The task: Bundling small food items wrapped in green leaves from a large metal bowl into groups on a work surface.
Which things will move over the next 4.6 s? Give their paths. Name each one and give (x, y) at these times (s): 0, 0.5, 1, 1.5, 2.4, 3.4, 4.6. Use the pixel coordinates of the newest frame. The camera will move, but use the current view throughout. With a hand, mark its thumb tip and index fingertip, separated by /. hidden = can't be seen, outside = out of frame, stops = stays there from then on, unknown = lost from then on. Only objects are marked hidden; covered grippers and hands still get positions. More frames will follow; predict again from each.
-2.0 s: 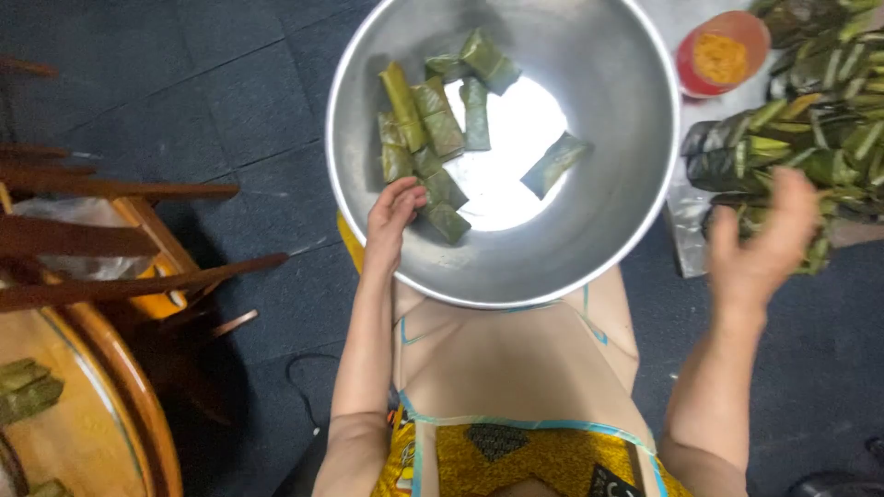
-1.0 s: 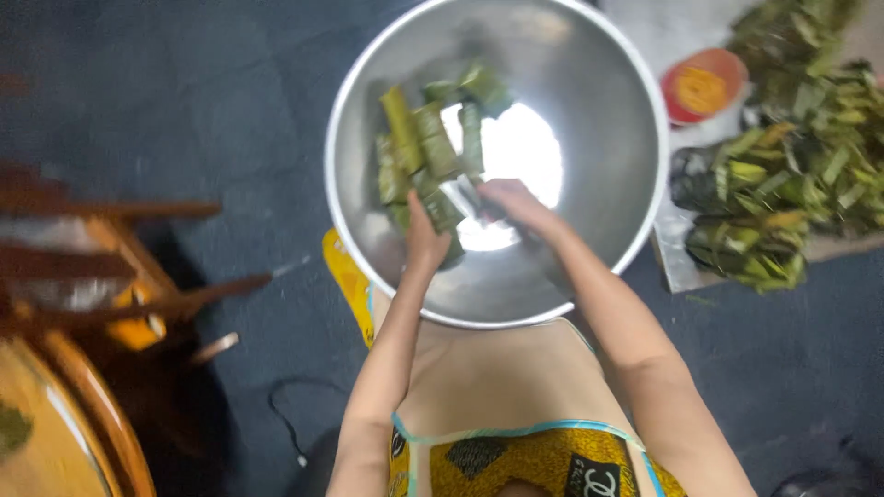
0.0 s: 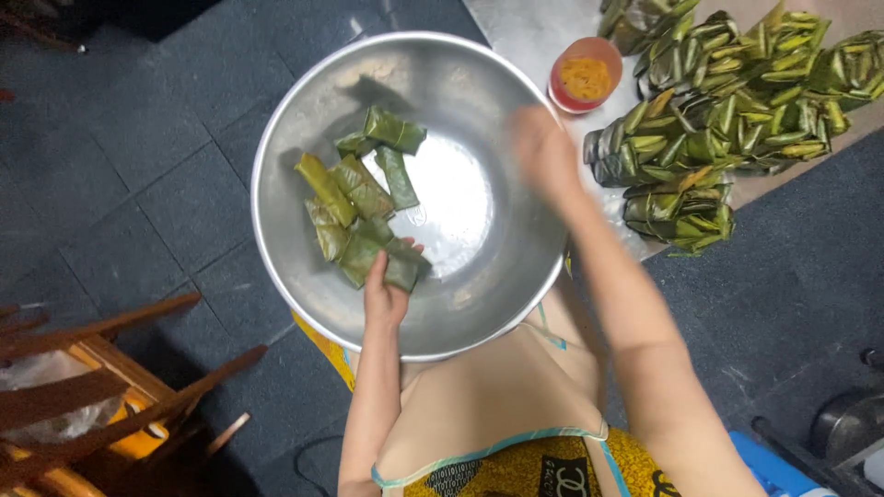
green leaf packet bundle: (391, 262) (411, 263) (393, 269) (402, 252) (398, 282) (396, 294) (423, 302)
left hand: (382, 251)/(399, 238) (410, 270)/(417, 252) (387, 269)/(401, 255) (414, 251)/(404, 227) (422, 273)/(416, 254) (414, 299)/(406, 276) (457, 324)/(434, 280)
right hand: (519, 133)/(516, 119) (590, 64)/(586, 57) (588, 60)/(589, 58) (436, 236)/(435, 235) (438, 268)/(444, 275) (502, 263)/(480, 235) (434, 293)/(455, 300)

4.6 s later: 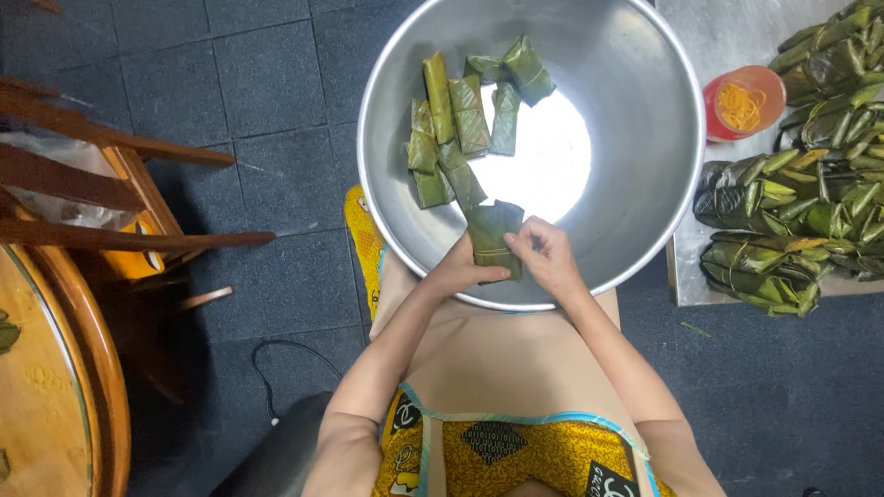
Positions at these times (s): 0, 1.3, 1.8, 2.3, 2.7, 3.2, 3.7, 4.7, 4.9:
green leaf packet bundle: (495, 239) (497, 191) (490, 187) (504, 186) (506, 181) (510, 172) (516, 159) (516, 173) (518, 171)
green leaf-wrapped packet: (528, 70) (587, 135) (578, 179) (523, 217) (521, 214) (518, 205) (532, 185) hidden hidden
left hand: (509, 276)/(504, 227) (517, 186)/(468, 159) (509, 200)/(508, 204) (507, 190)/(506, 191) (509, 195)/(506, 195) (514, 183)/(511, 186) (521, 168)/(515, 172) (532, 199)/(538, 186) (516, 192)/(516, 151)
right hand: (506, 236)/(522, 251) (589, 156)/(590, 142) (577, 207)/(580, 186) (527, 247)/(532, 208) (535, 233)/(517, 198) (534, 228)/(527, 203) (543, 209)/(536, 179) (523, 194)/(535, 150) (513, 187)/(524, 150)

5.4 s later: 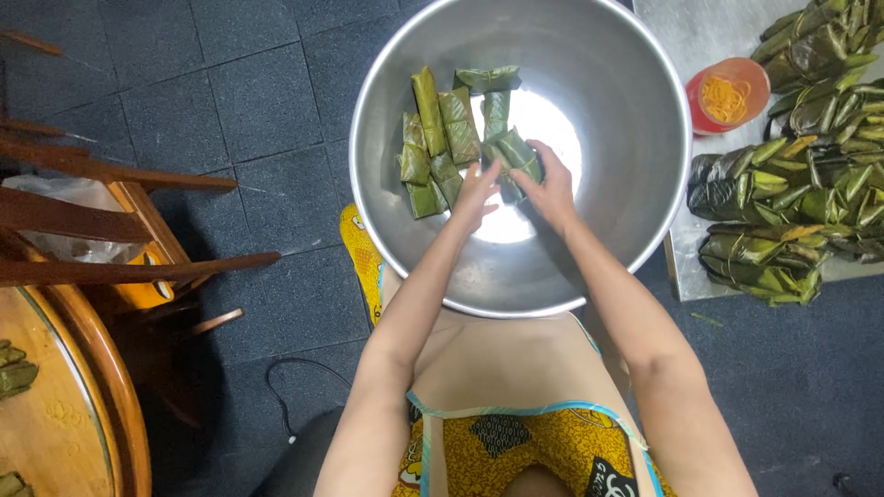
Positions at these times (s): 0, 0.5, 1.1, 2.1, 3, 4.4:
green leaf packet bundle: (510, 162) (512, 164) (442, 212) (507, 212) (506, 207) (517, 198)
long yellow-green leaf packet: (430, 110) (430, 110) (430, 110) (591, 172) (532, 225) (535, 208)
left hand: (500, 156)/(475, 162) (489, 158)/(512, 147) (453, 199)/(414, 198) (497, 220)/(497, 188) (505, 207)/(495, 212) (507, 206)/(507, 204)
right hand: (509, 171)/(529, 136) (533, 164)/(549, 123) (465, 136)/(472, 128) (604, 178)/(595, 153) (545, 246)/(535, 214) (549, 194)/(548, 187)

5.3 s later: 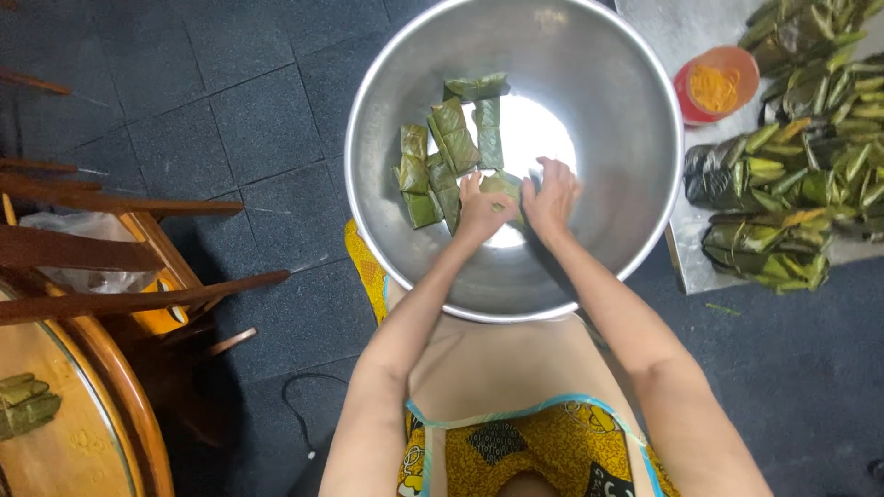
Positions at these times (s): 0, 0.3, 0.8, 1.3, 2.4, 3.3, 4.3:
green leaf packet bundle: (506, 200) (501, 204) (513, 205) (533, 182) (537, 170) (525, 213) (510, 191)
dark green leaf packet: (475, 87) (474, 87) (517, 108) (573, 162) (571, 159) (538, 180) (524, 136)
left hand: (518, 207)/(513, 205) (507, 210)/(502, 200) (507, 216)/(508, 207) (531, 204)/(524, 186) (540, 184)/(536, 179) (529, 179)/(530, 181) (422, 162)/(395, 151)
right hand: (527, 180)/(537, 161) (492, 111)/(489, 71) (513, 115)/(526, 106) (571, 185)/(581, 147) (567, 181)/(578, 146) (516, 219)/(538, 163) (513, 145)/(522, 128)

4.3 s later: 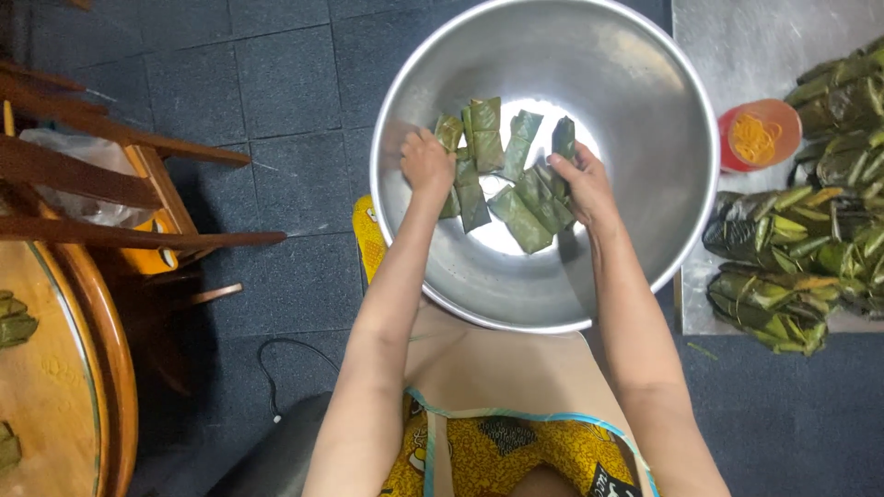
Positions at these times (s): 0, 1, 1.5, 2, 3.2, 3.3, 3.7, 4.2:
dark green leaf packet: (562, 149) (519, 137) (485, 176) (418, 244) (448, 248) (452, 248) (463, 250) (474, 243)
olive leaf packet bundle: (445, 138) (373, 219) (391, 222) (392, 249) (407, 268) (408, 270) (424, 267) (438, 266)
left hand: (453, 156)/(428, 139) (375, 221)/(393, 199) (412, 233)/(421, 196) (418, 267)/(428, 211) (453, 268)/(442, 258) (452, 267)/(442, 260) (468, 270)/(459, 248) (481, 274)/(474, 244)
right hand: (551, 156)/(562, 141) (492, 143)/(519, 123) (496, 165)/(490, 161) (433, 247)/(429, 229) (452, 235)/(447, 212) (453, 230)/(449, 212) (453, 226)/(452, 212) (468, 234)/(460, 210)

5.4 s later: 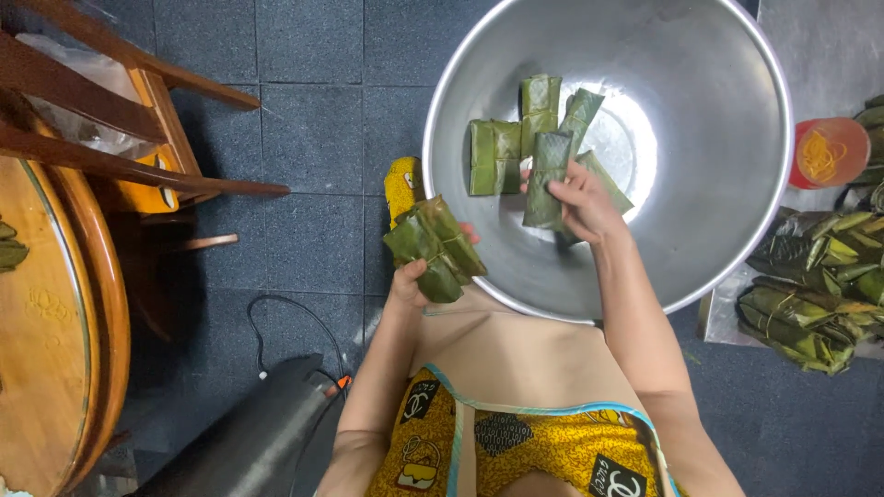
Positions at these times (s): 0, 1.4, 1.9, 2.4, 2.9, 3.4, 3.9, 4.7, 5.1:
dark green leaf packet: (450, 237) hidden hidden (438, 194) (447, 206) (450, 208) (457, 206) (506, 215) (522, 215)
olive leaf packet bundle: (428, 253) (443, 254) (432, 216) (424, 216) (432, 224) (434, 226) (441, 223) (485, 226) (499, 224)
flat dark green leaf packet: (547, 179) (458, 247) (449, 204) (535, 189) (598, 193) (608, 198) (625, 200) (640, 210) (620, 226)
left hand: (421, 260)/(454, 212) (455, 260)/(464, 227) (458, 225)/(447, 205) (452, 217)/(423, 199) (456, 218)/(421, 201) (457, 226)/(425, 202) (461, 226)/(433, 205) (491, 223)/(489, 201) (503, 224)/(506, 200)
right hand: (547, 183)/(537, 158) (525, 176)/(526, 170) (459, 235)/(469, 195) (523, 223)/(541, 180) (576, 213)/(589, 176) (612, 181)/(604, 159) (624, 168)/(624, 157) (625, 197)/(651, 169) (603, 220)/(624, 179)

